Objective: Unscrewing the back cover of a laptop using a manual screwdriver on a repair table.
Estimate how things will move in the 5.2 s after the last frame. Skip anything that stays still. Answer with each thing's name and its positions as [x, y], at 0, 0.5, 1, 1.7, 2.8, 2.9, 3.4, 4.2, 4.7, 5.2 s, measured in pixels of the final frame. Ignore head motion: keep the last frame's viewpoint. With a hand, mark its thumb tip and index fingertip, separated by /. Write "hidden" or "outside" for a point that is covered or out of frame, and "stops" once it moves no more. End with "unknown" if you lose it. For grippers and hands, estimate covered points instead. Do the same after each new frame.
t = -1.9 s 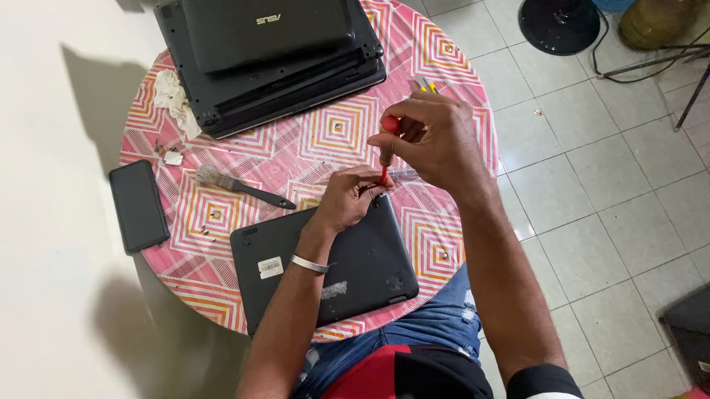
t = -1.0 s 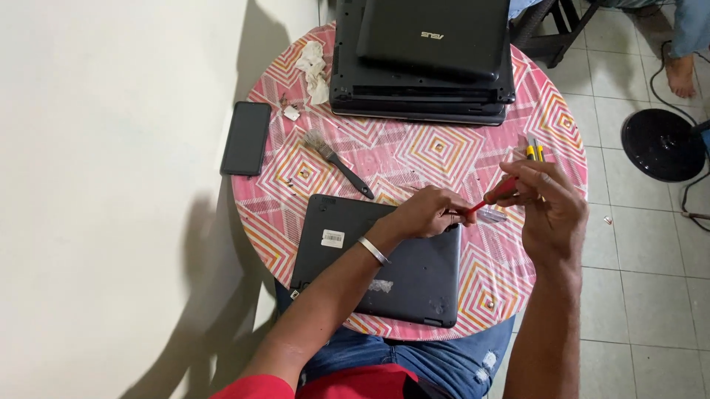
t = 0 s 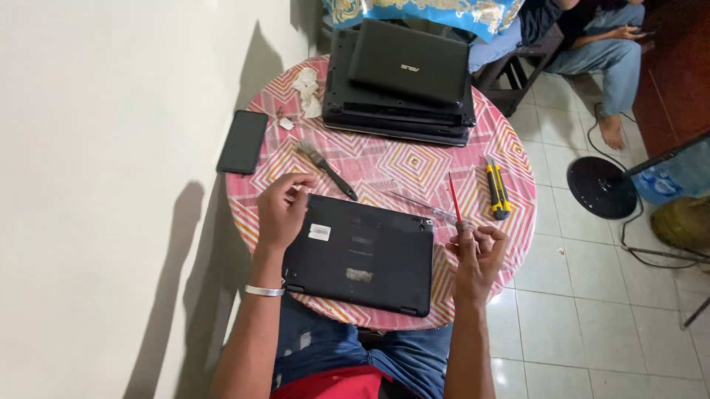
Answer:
red screwdriver: [459, 218] [440, 221] [432, 227] [427, 227] stops
left hand: [304, 189]/[313, 180] [272, 203]/[275, 185] [274, 202]/[278, 191] [279, 200]/[278, 183] [279, 203]/[280, 189] [280, 201]/[281, 190] [285, 191]/[283, 196] [294, 192]/[288, 196] [286, 194]/[286, 181] [287, 194]/[287, 181]
right hand: [469, 232]/[480, 232] [459, 230]/[459, 228] [450, 232]/[451, 230] [447, 233]/[443, 233] [448, 232]/[444, 232] [449, 233]/[443, 233] [445, 236]/[445, 236] [439, 240]/[443, 236] stops

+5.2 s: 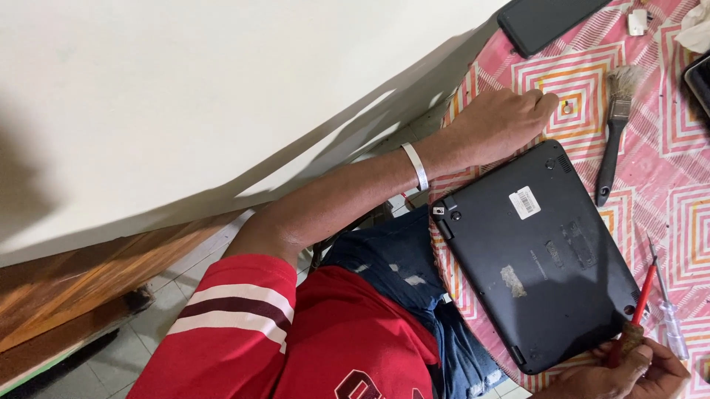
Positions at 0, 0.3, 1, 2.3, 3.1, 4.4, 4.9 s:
left hand: [526, 115]/[546, 103] [531, 121]/[540, 124] [536, 97]/[538, 101] [576, 131]/[564, 131] [556, 144]/[585, 136] [556, 141]/[560, 147] [546, 146]/[550, 145]

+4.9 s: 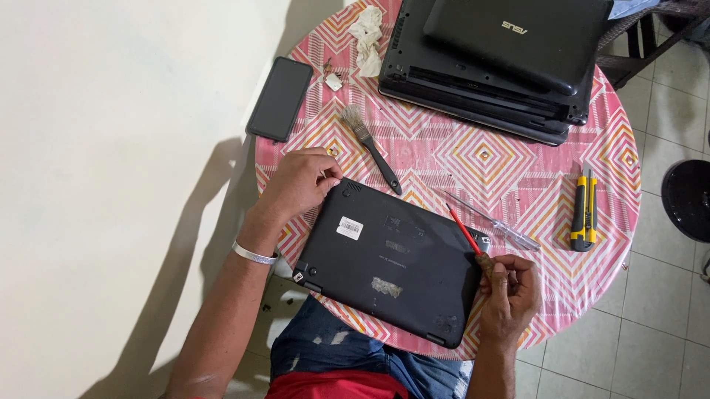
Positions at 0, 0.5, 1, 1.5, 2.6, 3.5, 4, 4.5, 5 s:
red screwdriver: [478, 252] [478, 252] [479, 252] [478, 252] [480, 205] [367, 155] [359, 157] [353, 158] [319, 140]
left hand: [337, 182]/[337, 181] [337, 182]/[335, 181] [340, 180]/[335, 182] [341, 179]/[336, 182] [333, 186]/[341, 186] [333, 182]/[339, 180] [335, 181]/[340, 177] [334, 180]/[339, 173] [340, 166]/[341, 161]
right hand: [503, 262]/[498, 260] [503, 262]/[498, 259] [503, 261]/[497, 261] [503, 262]/[496, 260] [493, 212]/[521, 200] [367, 150]/[380, 120] [354, 157]/[363, 130] [330, 152]/[354, 144] [304, 141]/[308, 116]

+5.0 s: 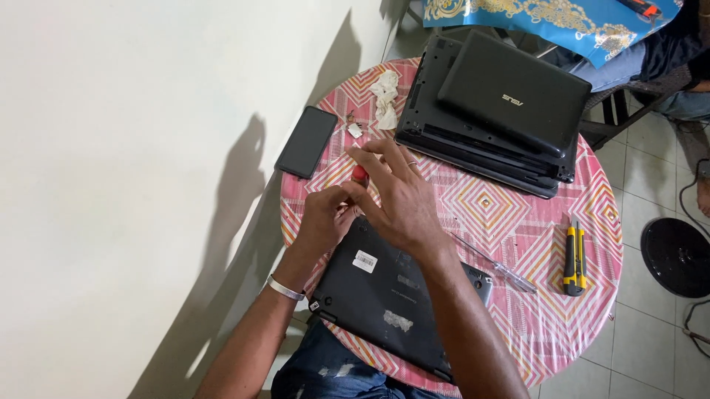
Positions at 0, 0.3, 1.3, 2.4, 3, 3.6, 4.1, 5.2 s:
red screwdriver: [359, 182] [364, 192] [376, 188] [370, 190] [373, 197] [367, 190] [367, 193] [344, 186]
left hand: [361, 204]/[363, 199] [366, 205]/[367, 203] [369, 202]/[356, 158] [352, 225]/[353, 206] [349, 223]/[351, 206] [347, 221]/[351, 204] [347, 218]/[356, 205] [363, 224]/[357, 227]
right hand: [347, 182]/[351, 161] [352, 184]/[354, 181] [355, 174]/[384, 183] [379, 190]/[364, 154] [384, 189]/[367, 159] [369, 184]/[364, 177] [351, 183]/[369, 187] [326, 187]/[337, 175]

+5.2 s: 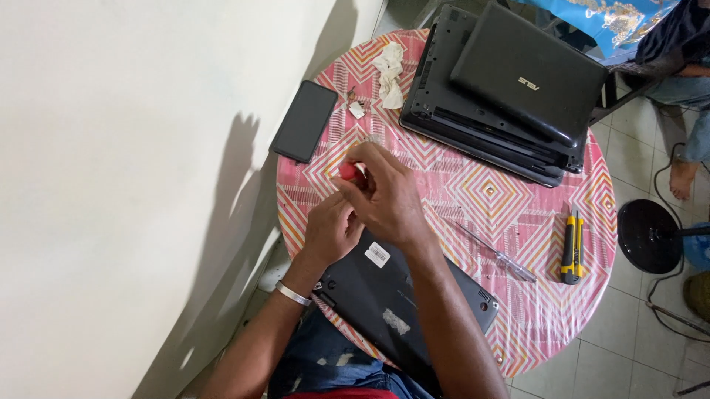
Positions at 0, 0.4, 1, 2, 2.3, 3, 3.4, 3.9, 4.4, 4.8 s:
red screwdriver: [353, 180] [386, 183] [428, 192] [415, 186] [424, 196] [500, 302] [507, 270] [517, 274] stops
black laptop with barcode sticker: [404, 301] [408, 299] [417, 307] [417, 307] [417, 307] [411, 300] [418, 291] [413, 284] stops
left hand: [364, 214]/[358, 217] [384, 221]/[381, 204] [389, 203]/[389, 195] [371, 195]/[371, 204] [388, 206]/[392, 201] [326, 247]/[340, 240] [329, 249]/[339, 238] [338, 195]/[331, 198] [330, 191]/[326, 196] [340, 198]/[336, 199]
right hand: [333, 180]/[346, 167] [380, 184]/[370, 164] [444, 194]/[416, 157] [402, 180]/[412, 172] [406, 180]/[431, 191] [492, 322]/[514, 312] [512, 292]/[517, 281] [525, 297]/[530, 289] stops

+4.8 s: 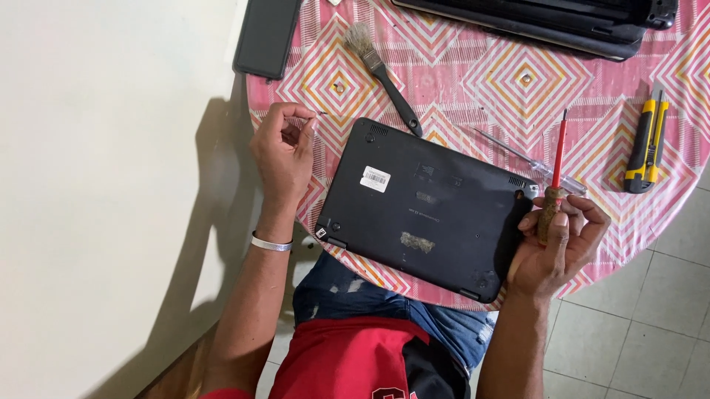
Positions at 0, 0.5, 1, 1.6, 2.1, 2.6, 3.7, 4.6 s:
left hand: [314, 116]/[310, 118] [301, 117]/[311, 103] [327, 113]/[330, 114] [317, 108]/[317, 111] [311, 112]/[316, 109] [331, 115]/[327, 113] [459, 188]/[456, 189] [489, 231]/[507, 224]
right hand: [563, 214]/[573, 204] [565, 214]/[574, 204] [570, 210]/[580, 199] [568, 212]/[574, 203] [566, 212]/[573, 203] [566, 212]/[573, 202] [575, 211]/[578, 195] [577, 213]/[578, 196]

